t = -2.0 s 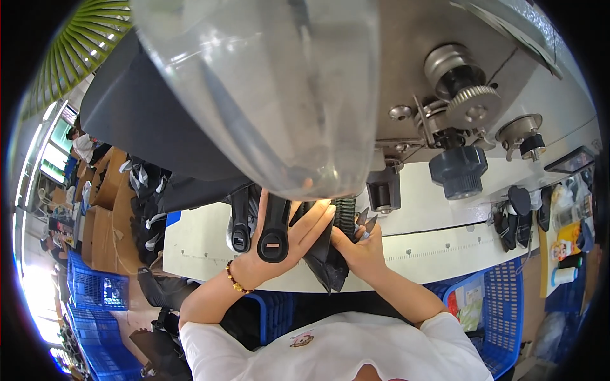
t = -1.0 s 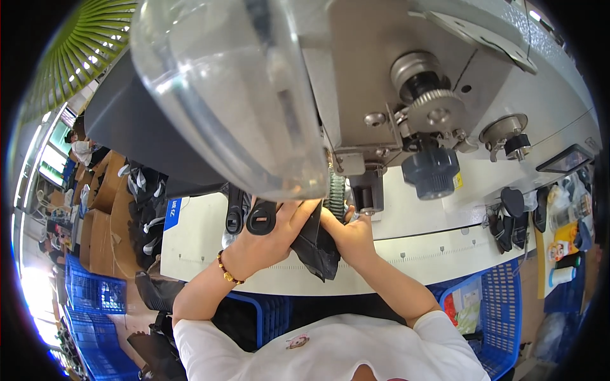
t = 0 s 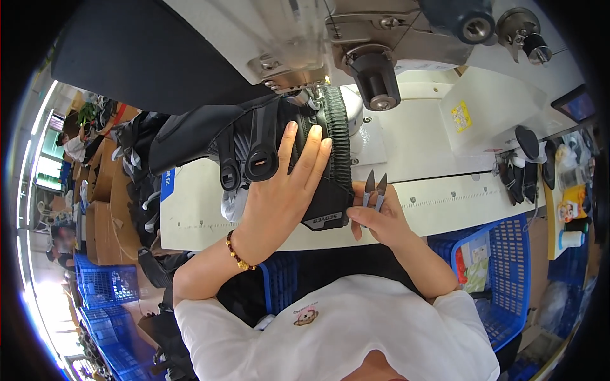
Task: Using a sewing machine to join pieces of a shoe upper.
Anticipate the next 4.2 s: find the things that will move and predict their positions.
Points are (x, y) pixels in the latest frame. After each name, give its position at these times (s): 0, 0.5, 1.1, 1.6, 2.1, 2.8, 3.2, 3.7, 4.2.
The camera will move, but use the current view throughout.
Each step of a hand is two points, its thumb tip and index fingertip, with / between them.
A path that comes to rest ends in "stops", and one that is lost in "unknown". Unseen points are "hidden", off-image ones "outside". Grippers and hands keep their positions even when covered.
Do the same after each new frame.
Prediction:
black shoe upper: (281, 157) (285, 155) (297, 176) (299, 182) (300, 170) (301, 164) (306, 161) (307, 149) (307, 153)
thread snips: (374, 195) (373, 185) (363, 171) (364, 170) (362, 153) (365, 152) (367, 156) (370, 170) (372, 168)
left hand: (302, 177)/(323, 143) (300, 174)/(315, 149) (299, 186)/(315, 157) (299, 185)/(317, 159) (294, 173)/(311, 146) (299, 174)/(319, 147) (293, 171)/(313, 147) (304, 183)/(328, 165) (303, 188)/(329, 169)
right hand: (345, 208)/(342, 202) (344, 190)/(343, 201) (340, 168)/(333, 177) (338, 169)/(335, 174) (334, 155)/(330, 161) (336, 157)/(339, 162) (336, 159)/(339, 158) (340, 172)/(337, 171) (344, 172)/(354, 183)

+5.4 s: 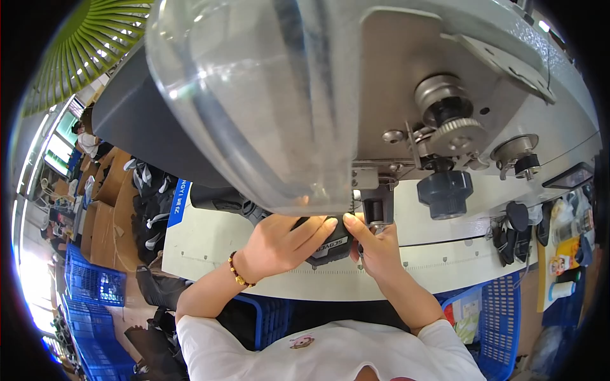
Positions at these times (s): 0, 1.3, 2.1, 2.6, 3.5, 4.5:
thread snips: (372, 229) hidden (348, 221) (362, 228) hidden hidden
left hand: (311, 239)/(329, 224) (307, 216)/(314, 204) (301, 207)/(305, 201) (300, 213)/(303, 204) (315, 212)/(323, 201) (317, 222)/(325, 208)
right hand: (351, 216)/(344, 228) (357, 206)/(358, 215) (325, 219)/(314, 220) (340, 225)/(339, 228) (368, 216)/(365, 200) (379, 192)/(367, 180)

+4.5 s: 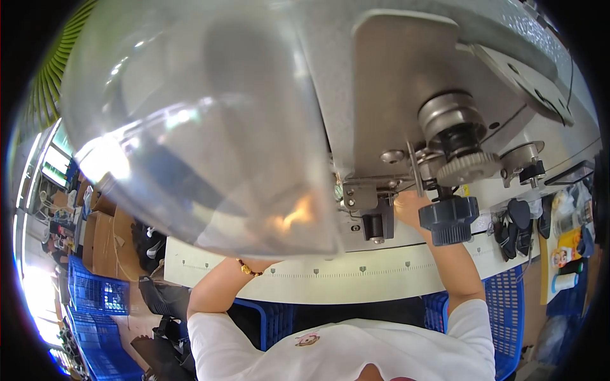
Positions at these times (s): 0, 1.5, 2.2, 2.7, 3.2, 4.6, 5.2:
black shoe upper: hidden hidden (296, 190) (252, 191) (216, 192) (230, 254) (224, 264)
left hand: (315, 227)/(323, 212) (307, 208)/(311, 206) (291, 175)/(301, 167) (264, 171)/(278, 161) (222, 188)/(217, 182) (264, 274)/(262, 263) (246, 260)/(244, 254)
right hand: (377, 193)/(365, 182) (382, 186)/(379, 177) (592, 173)/(585, 166) unknown

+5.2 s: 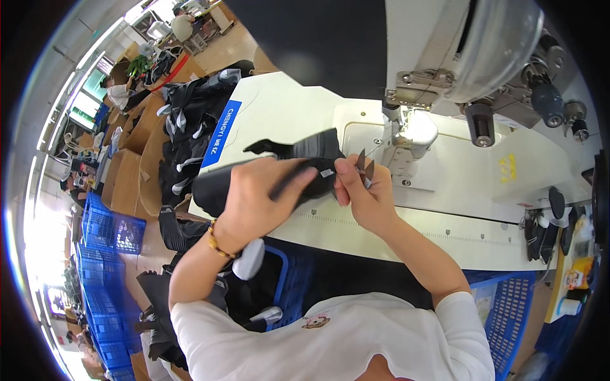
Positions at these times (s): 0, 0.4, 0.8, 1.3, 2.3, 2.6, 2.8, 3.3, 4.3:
black shoe upper: (281, 179) (299, 191) (297, 192) (296, 200) (294, 205) (297, 200) (289, 189) (295, 189) (295, 180)
thread snips: (365, 170) (401, 165) (351, 173) (343, 165) (350, 208) (382, 166) (413, 161) (352, 175) (337, 159)
left hand: (309, 178)/(305, 174) (294, 151)/(306, 151) (297, 158)/(308, 159) (304, 166)/(315, 168) (306, 171)/(319, 178) (309, 166)/(322, 171) (294, 157)/(310, 157) (308, 159)/(323, 162) (291, 151)/(306, 147)
right hand: (341, 161)/(340, 184) (384, 156)/(376, 181) (350, 184)/(356, 183) (338, 174)/(354, 165) (355, 201)/(351, 192) (359, 184)/(361, 181) (381, 170)/(377, 173) (351, 176)/(347, 161) (329, 170)/(346, 162)

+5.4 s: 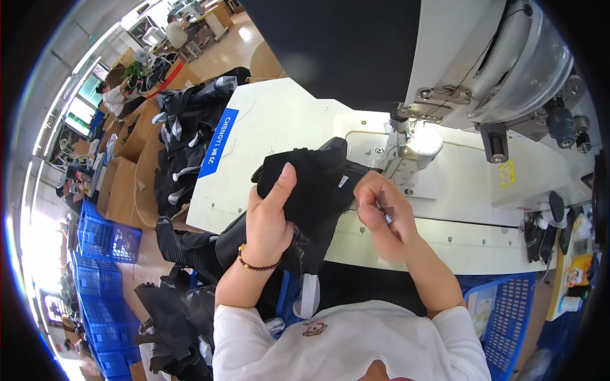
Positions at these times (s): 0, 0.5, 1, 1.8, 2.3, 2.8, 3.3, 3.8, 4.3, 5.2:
black shoe upper: (305, 202) (310, 206) (245, 121) (266, 114) stops
thread snips: (384, 207) (342, 190) (401, 198) (461, 208) (457, 212) (450, 213) (455, 225) (452, 229) (445, 230) (585, 145)
thin black sewing thread: hidden hidden hidden (421, 181) (413, 180) (380, 175) (383, 165) (419, 191) (413, 194) (423, 176)
left hand: (295, 169)/(312, 164) (302, 179)/(313, 174) (216, 102)/(209, 93) (399, 167)/(387, 164) (388, 153)/(384, 158) (330, 228)/(322, 226) (342, 192)/(342, 202) (366, 248)/(362, 247) (349, 194)/(354, 182) (397, 200)/(405, 187)
right hand: (356, 205)/(362, 200) (351, 185)/(350, 180) (417, 149)/(431, 148) (440, 207)/(443, 214) (439, 213)/(438, 219) (434, 212)/(434, 219) (436, 224)/(437, 232) (434, 229)/(436, 235) (425, 233)/(426, 238) (558, 107)/(559, 89)

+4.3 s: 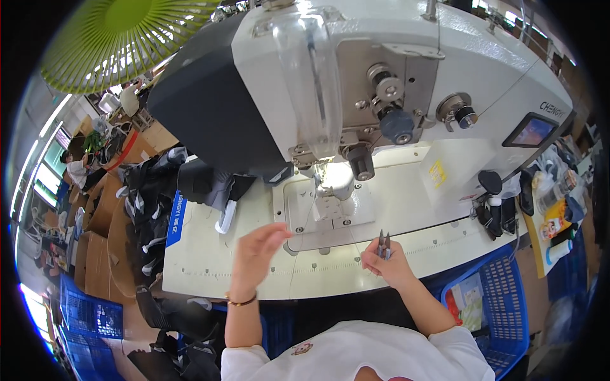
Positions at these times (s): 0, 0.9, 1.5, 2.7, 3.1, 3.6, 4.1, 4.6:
thread snips: (384, 246) (457, 120) (473, 128) (448, 134) (450, 131) (456, 126) (502, 119) (509, 118)
thin black sewing thread: (345, 224) (326, 209) (324, 206) (329, 214) (327, 220) (329, 220) (316, 225) (318, 225)
left hand: (286, 238)/(289, 228) (328, 233)/(333, 220) (334, 234)/(336, 220) (325, 232)/(334, 227) (324, 237)/(332, 232) (329, 237)/(337, 232) (329, 242)/(338, 237) (326, 244)/(333, 237)
right hand: (366, 253)/(368, 257) (410, 107)/(412, 89) (434, 114)/(436, 97) (424, 124)/(422, 101) (416, 118)/(419, 97) (419, 112)/(424, 100) (449, 89)/(446, 79) (460, 101)/(453, 100)

